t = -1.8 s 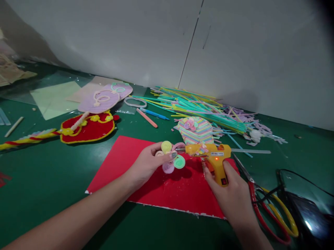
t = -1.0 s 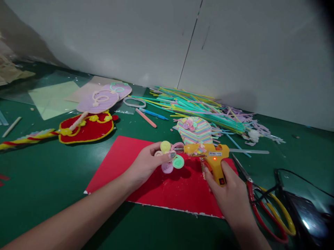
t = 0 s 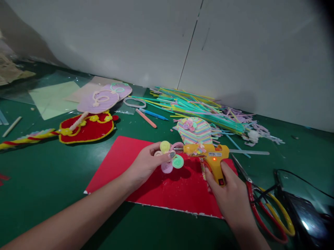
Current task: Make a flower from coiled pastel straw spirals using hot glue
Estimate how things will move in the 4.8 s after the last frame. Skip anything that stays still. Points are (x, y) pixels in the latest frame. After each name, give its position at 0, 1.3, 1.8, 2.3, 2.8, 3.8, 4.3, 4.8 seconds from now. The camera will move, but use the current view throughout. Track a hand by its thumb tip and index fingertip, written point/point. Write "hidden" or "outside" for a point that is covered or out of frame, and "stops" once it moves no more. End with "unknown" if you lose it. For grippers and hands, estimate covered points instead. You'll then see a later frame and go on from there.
pastel spiral flower: (170, 157) (170, 157) (171, 160) (171, 162) (173, 163) stops
orange hot glue gun: (211, 156) (215, 155) (225, 152) (225, 157) stops
left hand: (174, 155)/(172, 151) (173, 155)/(172, 150) (177, 159)/(174, 153) (177, 162)/(174, 154) (178, 163)/(174, 156) (181, 166)/(176, 159) (180, 165)/(175, 159) (180, 163)/(177, 161)
right hand: (207, 168)/(212, 172) (205, 167)/(216, 172) (217, 159)/(229, 159) (188, 163)/(184, 158) (190, 163)/(187, 162) (187, 162)/(185, 161) (188, 161)/(184, 159) (185, 161)/(183, 159)

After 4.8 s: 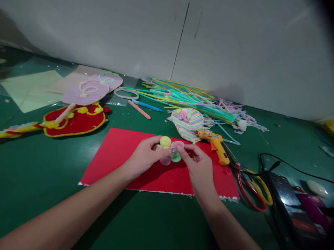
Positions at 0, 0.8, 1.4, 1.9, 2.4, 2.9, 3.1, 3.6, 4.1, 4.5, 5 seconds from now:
pastel spiral flower: (169, 151) (169, 150) (170, 146) (172, 147) (173, 149) (173, 148) (173, 148) (179, 144) (187, 139) (189, 160) (195, 135)
left hand: (175, 150)/(171, 149) (175, 152)/(171, 141) (173, 148)/(167, 146) (164, 146)/(168, 146) (167, 149)/(170, 149) (167, 149)/(170, 149) (166, 149)/(170, 148) (167, 146)/(164, 139) (154, 131)/(152, 145) (154, 130)/(153, 137) (167, 142)/(170, 135)
right hand: (179, 147)/(178, 147) (180, 149)/(179, 148) (181, 148)/(181, 148) (185, 152)/(182, 145) (182, 151)/(179, 151) (182, 152)/(178, 152) (190, 147)/(183, 147) (185, 149)/(185, 147) (192, 144)/(193, 145) (196, 157)/(191, 156) (195, 144)/(197, 137)

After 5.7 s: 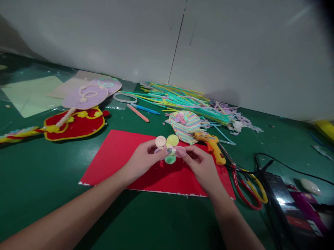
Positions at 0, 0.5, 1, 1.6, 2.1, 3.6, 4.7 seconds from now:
pastel spiral flower: (169, 149) (169, 149) (170, 150) (170, 151) (169, 150) (162, 160) (161, 160)
left hand: (171, 150)/(169, 150) (171, 151)/(168, 151) (172, 152)/(169, 152) (171, 152)/(170, 153) (171, 150)/(169, 151) (162, 185)/(167, 159) (163, 183)/(168, 163)
right hand: (180, 152)/(178, 151) (180, 151)/(178, 154) (180, 150)/(177, 152) (180, 150)/(178, 152) (181, 149)/(178, 148) (171, 155)/(173, 159) (179, 173)/(169, 160)

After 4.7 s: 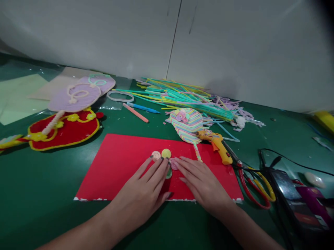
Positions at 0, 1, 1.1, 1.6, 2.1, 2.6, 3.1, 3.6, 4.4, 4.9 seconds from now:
orange hot glue gun: (217, 142) (217, 142) (217, 142) (217, 142) (217, 142) (217, 142) (217, 142) (215, 141) (232, 138) (232, 140)
left hand: (169, 190)/(172, 167) (166, 186)/(172, 167) (166, 186)/(172, 167) (165, 186)/(172, 167) (166, 186)/(172, 168) (165, 185)/(172, 167) (164, 185)/(173, 167) (150, 171)/(159, 158) (158, 186)/(168, 172) (155, 183)/(166, 171)
right hand: (184, 178)/(174, 164) (179, 187)/(171, 165) (178, 187)/(171, 164) (176, 189)/(172, 164) (174, 188)/(171, 164) (176, 188)/(171, 165) (200, 164)/(193, 150) (220, 149)/(223, 145) (240, 145)/(236, 142) (242, 144)/(238, 142)

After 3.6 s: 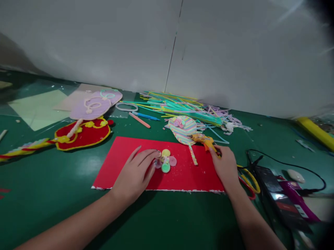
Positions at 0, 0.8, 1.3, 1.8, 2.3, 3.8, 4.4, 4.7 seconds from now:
orange hot glue gun: (208, 143) (221, 139) (223, 142) stops
pastel striped fan with handle: (183, 129) (183, 129) (183, 129) (183, 129) (183, 132) (181, 120) stops
left hand: (154, 164)/(161, 155) (160, 176)/(168, 166) (157, 174)/(166, 165) (152, 166)/(160, 156) (152, 166)/(160, 157) (159, 172)/(160, 153) (156, 152)/(159, 146) (161, 141)/(163, 145)
right hand: (211, 149)/(214, 146) (226, 145)/(224, 143) (230, 144)/(228, 144) (195, 156)/(200, 160) (190, 160)/(191, 163) (187, 163)/(191, 152) (197, 157)/(197, 152) (191, 152)/(191, 157)

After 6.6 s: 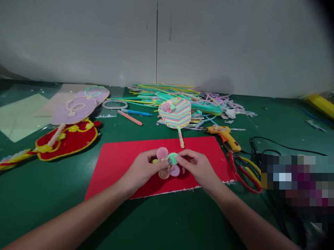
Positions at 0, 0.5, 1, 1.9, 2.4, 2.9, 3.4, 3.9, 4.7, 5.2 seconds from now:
left hand: (170, 162)/(168, 163) (170, 163)/(169, 165) (170, 163)/(168, 166) (170, 161)/(167, 168) (170, 162)/(167, 167) (171, 162)/(167, 167) (169, 159)/(167, 163) (170, 159)/(170, 159) (169, 157)/(168, 155) (166, 153)/(168, 154)
right hand: (175, 158)/(176, 160) (174, 162)/(174, 161) (175, 162)/(175, 162) (176, 160)/(174, 161) (177, 161)/(175, 162) (176, 161)/(175, 162) (174, 161)/(174, 160) (176, 158)/(176, 157) (184, 149)/(179, 155) (175, 162)/(173, 162)

